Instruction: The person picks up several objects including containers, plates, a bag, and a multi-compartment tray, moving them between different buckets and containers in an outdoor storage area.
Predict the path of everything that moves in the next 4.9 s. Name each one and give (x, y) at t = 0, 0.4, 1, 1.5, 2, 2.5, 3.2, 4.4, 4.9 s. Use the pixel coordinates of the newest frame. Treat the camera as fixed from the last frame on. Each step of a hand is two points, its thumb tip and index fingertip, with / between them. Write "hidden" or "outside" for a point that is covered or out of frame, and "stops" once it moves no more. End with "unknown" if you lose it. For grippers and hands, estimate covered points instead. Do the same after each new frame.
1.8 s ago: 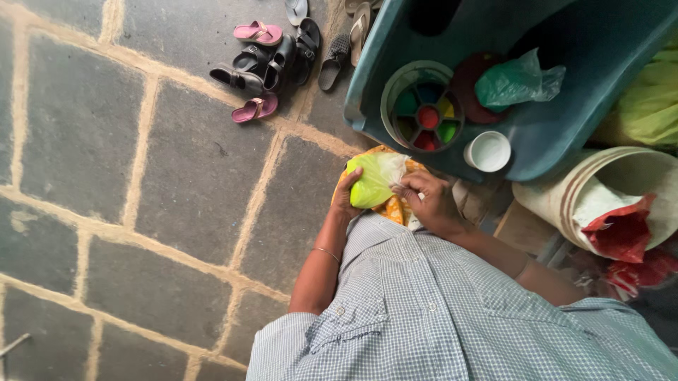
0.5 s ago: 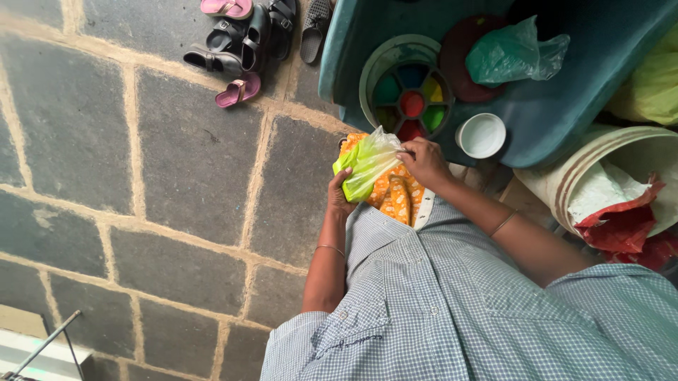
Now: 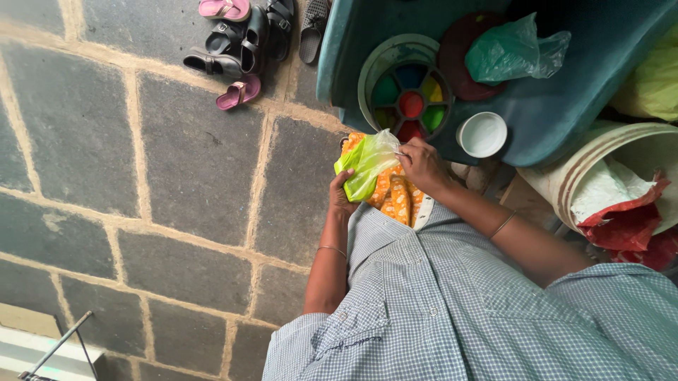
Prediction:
plastic bag of lime-green powder: (367, 166) (370, 165) (370, 164) (373, 161) (373, 160) (371, 164) (378, 158) (373, 153) (370, 145)
left hand: (351, 172)/(359, 161) (353, 171)/(361, 162) (356, 173)/(363, 164) (357, 172)/(365, 162) (358, 170)/(366, 160) (360, 173)/(368, 163) (367, 173)/(372, 159) (362, 173)/(369, 161) (368, 150)/(365, 138)
right hand: (399, 155)/(400, 150) (407, 154)/(404, 147) (403, 154)/(393, 142) (406, 155)/(390, 141) (403, 153)/(384, 140) (396, 155)/(377, 142) (402, 149)/(387, 142) (402, 153)/(391, 150) (399, 163)/(392, 158)

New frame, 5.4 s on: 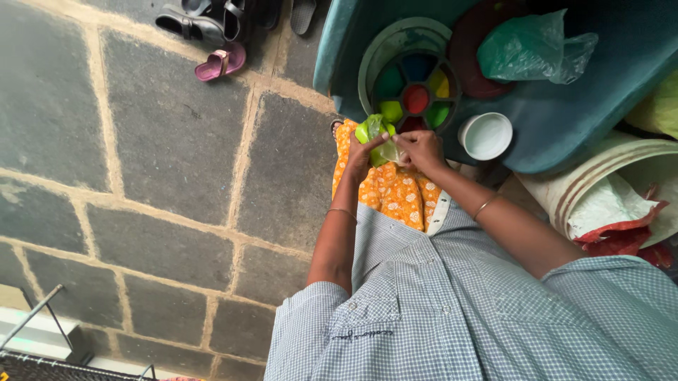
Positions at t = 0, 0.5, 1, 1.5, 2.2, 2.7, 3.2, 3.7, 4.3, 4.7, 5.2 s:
plastic bag of lime-green powder: (377, 140) (383, 137) (385, 141) (372, 170) (515, 15) outside outside stops
red and white sack: (612, 222) (612, 222) (612, 222) (612, 222) (612, 222) (612, 222) (612, 222) (612, 222) (597, 200) (582, 202) (570, 201)
left hand: (384, 134)/(374, 125) (371, 133)/(354, 113) (359, 132)/(357, 119) (348, 185)/(351, 172) (504, 27)/(496, 23) (468, 27)/(470, 14) (485, 143)/(477, 117) (530, 233)/(534, 221) (585, 214)/(601, 197) (570, 219)/(597, 204) (573, 215)/(602, 191)
right hand: (395, 140)/(397, 140) (402, 140)/(404, 142) (409, 141)/(411, 142) (412, 168)/(416, 167) outside (546, 36)/(545, 33) (542, 183)/(545, 180) (578, 267)/(582, 268) (580, 212)/(588, 207) (559, 192)/(558, 187) (543, 180)/(541, 178)

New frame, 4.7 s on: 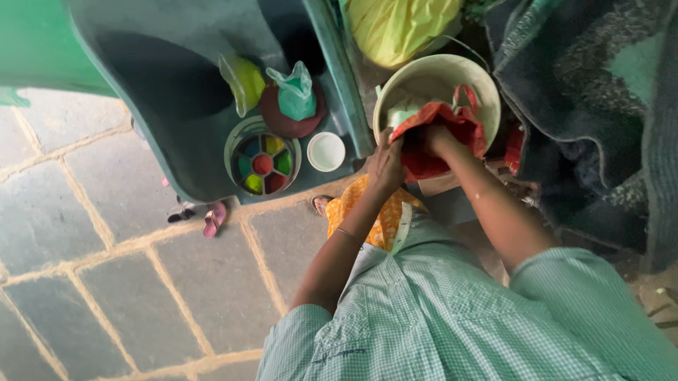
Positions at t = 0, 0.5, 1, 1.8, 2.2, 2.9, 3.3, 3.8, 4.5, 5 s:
plastic bag of blue powder: hidden hidden hidden (449, 168) (414, 244) (248, 260) (235, 237) (252, 199) (262, 191) (264, 191)
red and white sack: (436, 138) (430, 144) (432, 143) (420, 137) (439, 142) stops
left hand: (395, 162)/(400, 138) (391, 159)/(387, 129) (393, 161)/(391, 135) (392, 179)/(389, 147) (332, 228)/(326, 194) (220, 251)/(249, 233) (220, 230)/(243, 219) (232, 211)/(251, 196) (245, 206)/(264, 196) (244, 204)/(264, 194)
right hand: (431, 142)/(433, 138) (419, 142)/(419, 141) (419, 145)/(420, 147) (504, 178)/(492, 172) (467, 270)/(448, 270) (259, 243)/(252, 246) (221, 224)/(224, 200) (243, 228)/(247, 205) (247, 192)/(256, 182) (249, 185)/(262, 184)

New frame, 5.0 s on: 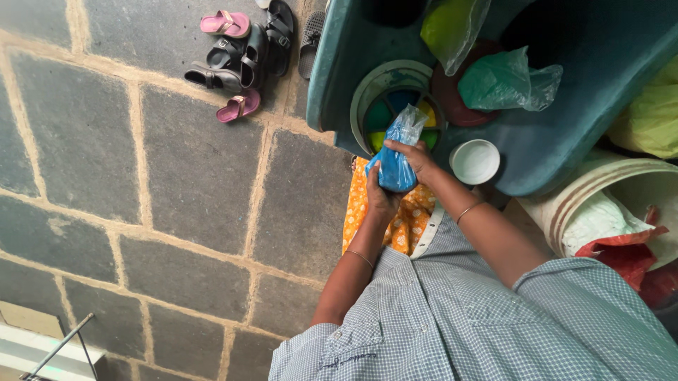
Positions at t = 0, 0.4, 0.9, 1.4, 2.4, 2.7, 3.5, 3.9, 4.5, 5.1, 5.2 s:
plastic bag of blue powder: (398, 158) (399, 155) (400, 152) (400, 151) (398, 152) (399, 152) (396, 157) (397, 155) (393, 163) (393, 219) (399, 232)
left hand: (375, 162)/(390, 157) (378, 159)/(392, 155) (381, 157)/(395, 153) (382, 156)/(395, 152) (383, 157)/(392, 152) (382, 158)/(392, 154) (378, 164)/(387, 158) (378, 164)/(388, 158) (379, 169)/(388, 162) (372, 183)/(395, 177) (381, 189)/(407, 184)
right hand: (390, 143)/(392, 143) (390, 137)/(391, 141) (391, 131)/(394, 139) (392, 127)/(394, 137) (393, 123)/(389, 133) (393, 124)/(389, 135) (392, 137)/(397, 140) (405, 119)/(412, 120) (401, 148)/(406, 150) (402, 259)/(408, 261) (405, 277)/(413, 280)

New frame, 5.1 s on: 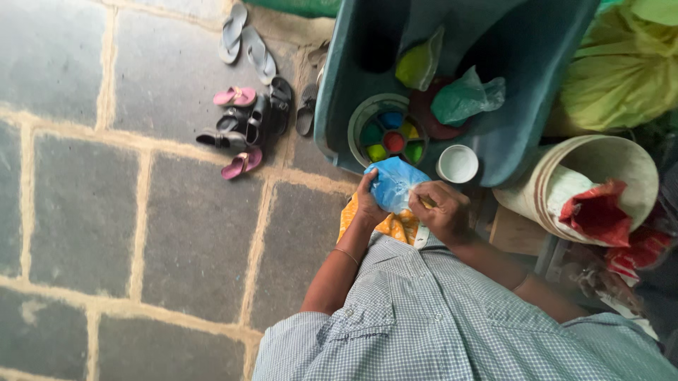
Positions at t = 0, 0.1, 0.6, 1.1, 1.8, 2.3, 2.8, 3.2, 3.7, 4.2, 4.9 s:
plastic bag of blue powder: (397, 184) (404, 190) (469, 224) (632, 268) outside outside hidden hidden hidden hidden hidden
red and white sack: (593, 211) (593, 211) (593, 211) (593, 211) (574, 196) (568, 196) (574, 206) (562, 210) (563, 211) (594, 207) (594, 207)
left hand: (374, 170)/(392, 167) (383, 170)/(403, 167) (452, 191)/(471, 198) (606, 216)/(622, 230) (571, 199)/(560, 194) (555, 193)/(575, 177) (560, 199)/(581, 178) (558, 205)/(573, 182) (560, 202)/(575, 182) (481, 215)/(484, 202) (359, 176)/(360, 167)
right hand: (411, 193)/(417, 192) (417, 204)/(424, 202) (493, 248)/(507, 249) outside outside outside (541, 222)/(541, 222) (532, 190)/(531, 194) (514, 192)/(514, 197) (605, 190)/(617, 189) (455, 100)/(497, 74)

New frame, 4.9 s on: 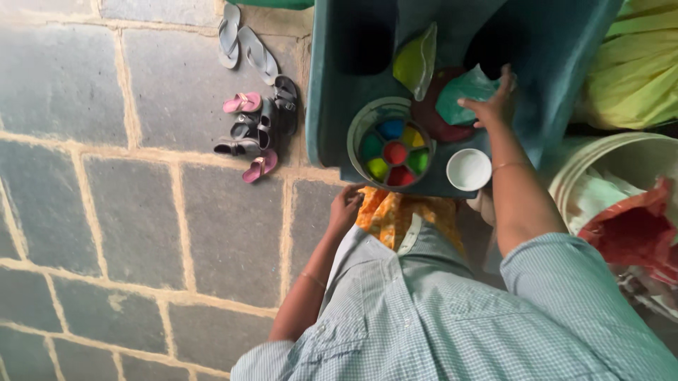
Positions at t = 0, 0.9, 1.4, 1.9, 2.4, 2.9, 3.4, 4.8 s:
plastic bag of lime-green powder: (415, 64) (429, 67) (414, 76) (483, 195) outside (626, 218) hidden hidden
plastic bag of teal powder: (466, 97) (567, 242) (658, 342) (610, 208) hidden hidden hidden hidden
red and white sack: (625, 231) (625, 231) (625, 231) (625, 231) (625, 215) (641, 228) (658, 236) (633, 205)
left hand: (361, 197)/(362, 186) (425, 54)/(426, 25) (410, 52)/(416, 54) (466, 188)/(471, 170) outside (654, 214)/(631, 220) (623, 237)/(647, 237) (425, 111)/(412, 100)
right hand: (463, 102)/(512, 65) (595, 273)/(597, 270) outside (651, 230)/(643, 232) (641, 212)/(639, 207) (648, 281)/(641, 272) (637, 272)/(634, 265) (595, 188)/(592, 199)

